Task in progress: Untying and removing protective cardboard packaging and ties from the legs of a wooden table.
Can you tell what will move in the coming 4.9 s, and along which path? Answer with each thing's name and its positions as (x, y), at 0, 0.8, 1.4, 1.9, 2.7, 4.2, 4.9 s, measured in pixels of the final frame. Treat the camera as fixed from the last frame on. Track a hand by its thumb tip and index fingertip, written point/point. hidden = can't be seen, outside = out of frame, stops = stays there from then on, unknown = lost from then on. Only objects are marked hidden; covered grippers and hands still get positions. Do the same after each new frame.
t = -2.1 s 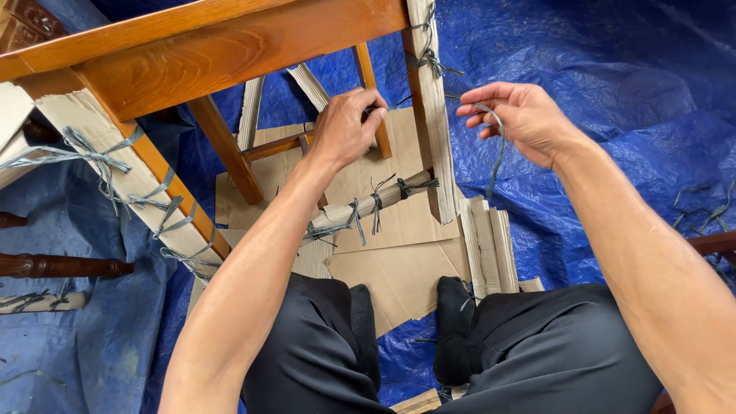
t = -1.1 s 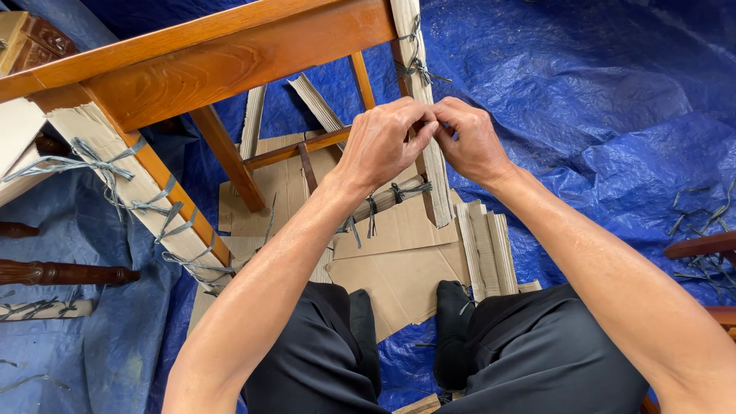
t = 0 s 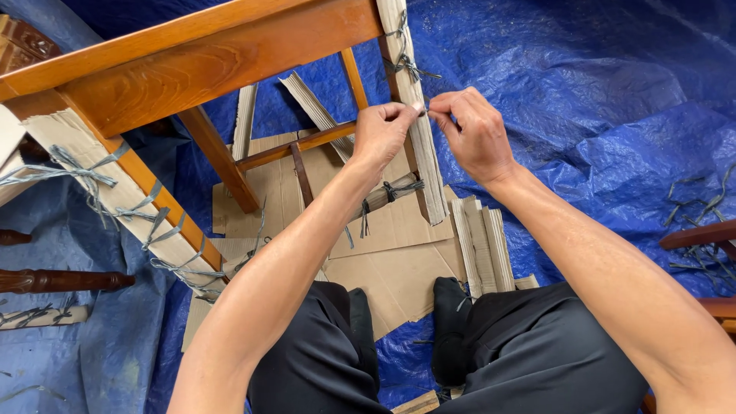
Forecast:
grey-blue plastic tie string: (423, 112) (420, 105) (418, 102) (417, 100) (419, 94) (420, 93) (411, 98)
left hand: (417, 105)/(416, 119) (395, 90)/(396, 114) (396, 99)/(382, 114) (395, 100)/(385, 117) (402, 102)/(389, 110) (410, 101)/(409, 93) (409, 105)/(404, 99)
right hand: (431, 115)/(436, 110) (454, 96)/(455, 101) (439, 98)/(441, 109) (431, 95)/(424, 100) (428, 88)/(424, 93) (420, 92)/(419, 94) (417, 96)/(418, 95)

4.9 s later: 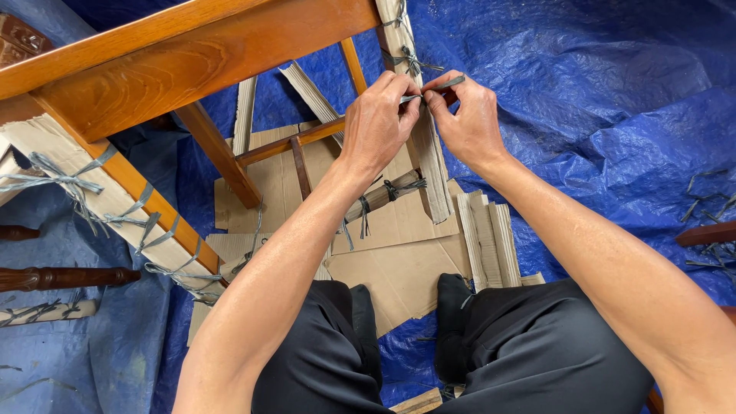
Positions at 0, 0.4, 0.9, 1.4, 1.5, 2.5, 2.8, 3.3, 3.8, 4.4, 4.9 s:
grey-blue plastic tie string: (421, 94) (418, 94) (422, 95) (413, 90) (414, 86) (430, 98) (433, 110) stops
grey-blue plastic tie string: (468, 298) (468, 298) (468, 298) (468, 298) (468, 298) (468, 298) (468, 298) (479, 297) (487, 199) (465, 126) (443, 137)
left hand: (419, 101)/(414, 94) (416, 98)/(412, 88) (429, 104)/(413, 101) (417, 107)/(412, 105) (417, 107)/(412, 105) (404, 112)/(396, 111) (380, 120)/(375, 115) (377, 111)/(376, 106) (375, 119)/(375, 114) (397, 148)/(404, 100) (397, 145)/(400, 140)
right hand: (428, 91)/(429, 89) (426, 96)/(426, 92) (427, 95)/(425, 101) (421, 89)/(421, 100) (420, 88)/(419, 95) (467, 110)/(473, 114) (498, 207)/(503, 203) (482, 286)/(480, 279) (481, 190)/(483, 196) (455, 109)/(449, 115) (462, 110)/(462, 113)

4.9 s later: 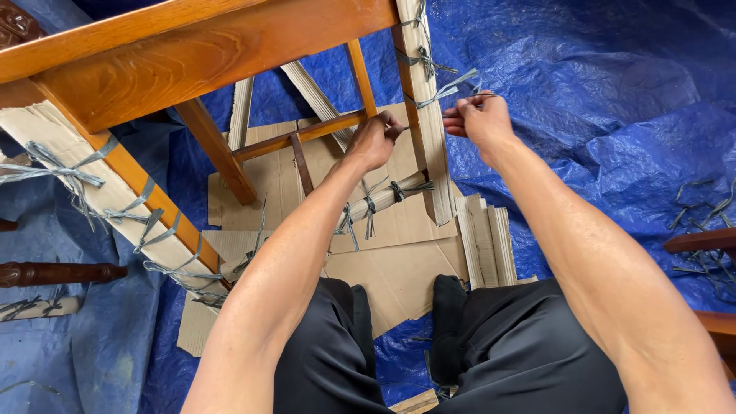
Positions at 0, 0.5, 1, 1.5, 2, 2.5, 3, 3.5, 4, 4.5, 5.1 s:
grey-blue plastic tie string: (446, 117) (472, 138) (427, 144) (422, 136) (425, 137) (442, 129) (458, 125) (441, 133) (449, 123) (459, 132) (435, 124)
left hand: (394, 134)/(397, 128) (402, 132)/(388, 135) (421, 141)/(413, 130) (424, 126)/(416, 132) (422, 129)/(410, 137) (432, 147)/(424, 146) (436, 104)/(425, 113) (421, 121)/(416, 137) (433, 110)/(433, 127) (433, 124)/(428, 130) (413, 113)/(398, 114)
right hand: (461, 99)/(460, 102) (459, 135)/(462, 136) (427, 139)/(430, 132) (436, 133)/(428, 122) (431, 133)/(431, 126) (427, 124)/(427, 120) (430, 128)/(427, 135) (434, 132)/(437, 126) (440, 122)/(444, 116) (450, 119)/(450, 130) (447, 116)/(443, 137)

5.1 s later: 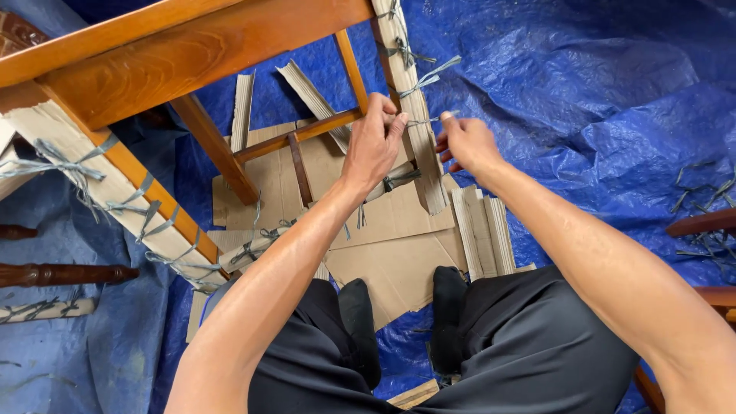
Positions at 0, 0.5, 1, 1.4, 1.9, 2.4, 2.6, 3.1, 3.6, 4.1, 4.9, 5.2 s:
grey-blue plastic tie string: (421, 122) (419, 127) (419, 130) (419, 129) (418, 119) (432, 105) (426, 108) (421, 110) stops
left hand: (408, 113)/(393, 114) (408, 130)/(395, 134) (403, 135)/(394, 137) (402, 132)/(398, 139) (409, 128)/(398, 135) (426, 103)/(424, 98) (417, 118)/(416, 104) (414, 122)/(414, 114) (416, 121)/(410, 117) (416, 120)/(410, 116) (421, 125)/(410, 120) (422, 123)/(414, 119)
right hand: (442, 116)/(440, 136) (437, 113)/(437, 120) (438, 113)/(440, 122) (437, 116)/(439, 126) (428, 105)/(427, 115) (425, 113)/(423, 108) (423, 111)/(421, 111) (424, 104)/(427, 107) (421, 110)/(427, 107) (421, 121)/(421, 118) (423, 117)/(419, 121) (427, 112)/(423, 123)

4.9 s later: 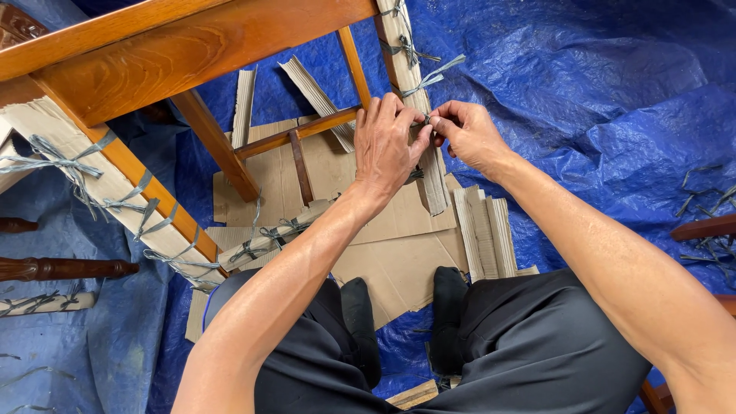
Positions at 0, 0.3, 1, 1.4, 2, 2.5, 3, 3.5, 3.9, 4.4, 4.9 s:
grey-blue plastic tie string: hidden hidden hidden hidden hidden (536, 342) (524, 325) (500, 165) (448, 142) (404, 147) (443, 156)
left hand: (429, 128)/(418, 123) (430, 126)/(422, 122) (425, 128)/(420, 123) (419, 129)/(414, 126) (384, 103)/(391, 95) (340, 141)/(338, 137) (322, 151)/(322, 145) (375, 182)/(373, 172) (368, 147)/(381, 120) (388, 145)/(394, 147) (402, 169)/(407, 165)
right hand: (431, 120)/(427, 123) (435, 114)/(431, 126) (433, 107)/(435, 113) (449, 105)/(451, 112) (545, 229)/(540, 232) (534, 344)/(543, 350) (534, 321)/(535, 322) (504, 161)/(496, 159) (456, 144)/(448, 138) (441, 146)/(436, 145) (460, 155)/(442, 151)

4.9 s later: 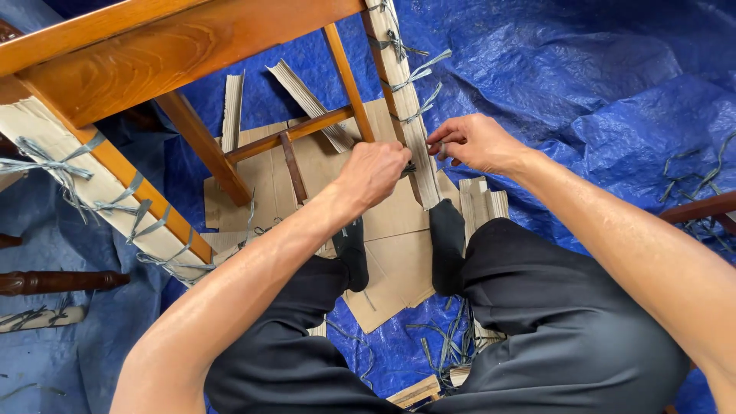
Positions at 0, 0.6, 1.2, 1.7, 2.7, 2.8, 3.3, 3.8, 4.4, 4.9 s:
grey-blue plastic tie string: (430, 149) (436, 149) (420, 161) (425, 157) (425, 153) (425, 154) (431, 145) (422, 142) (425, 137) (430, 129)
left hand: (390, 164)/(396, 160) (435, 161)/(427, 159) (413, 143)/(415, 147) (424, 145)/(419, 173) (424, 145)/(421, 164) (422, 149)/(419, 161) (424, 154)/(418, 155) (404, 145)/(400, 145) (408, 145)/(403, 145) (415, 147)/(409, 146)
right hand: (447, 148)/(429, 145) (430, 147)/(427, 140) (428, 156)/(424, 157) (432, 163)/(436, 154) (432, 160)/(432, 151) (431, 159)/(432, 151) (446, 143)/(448, 146) (442, 120)/(441, 120) (430, 133)/(428, 136) (438, 141)/(438, 145)

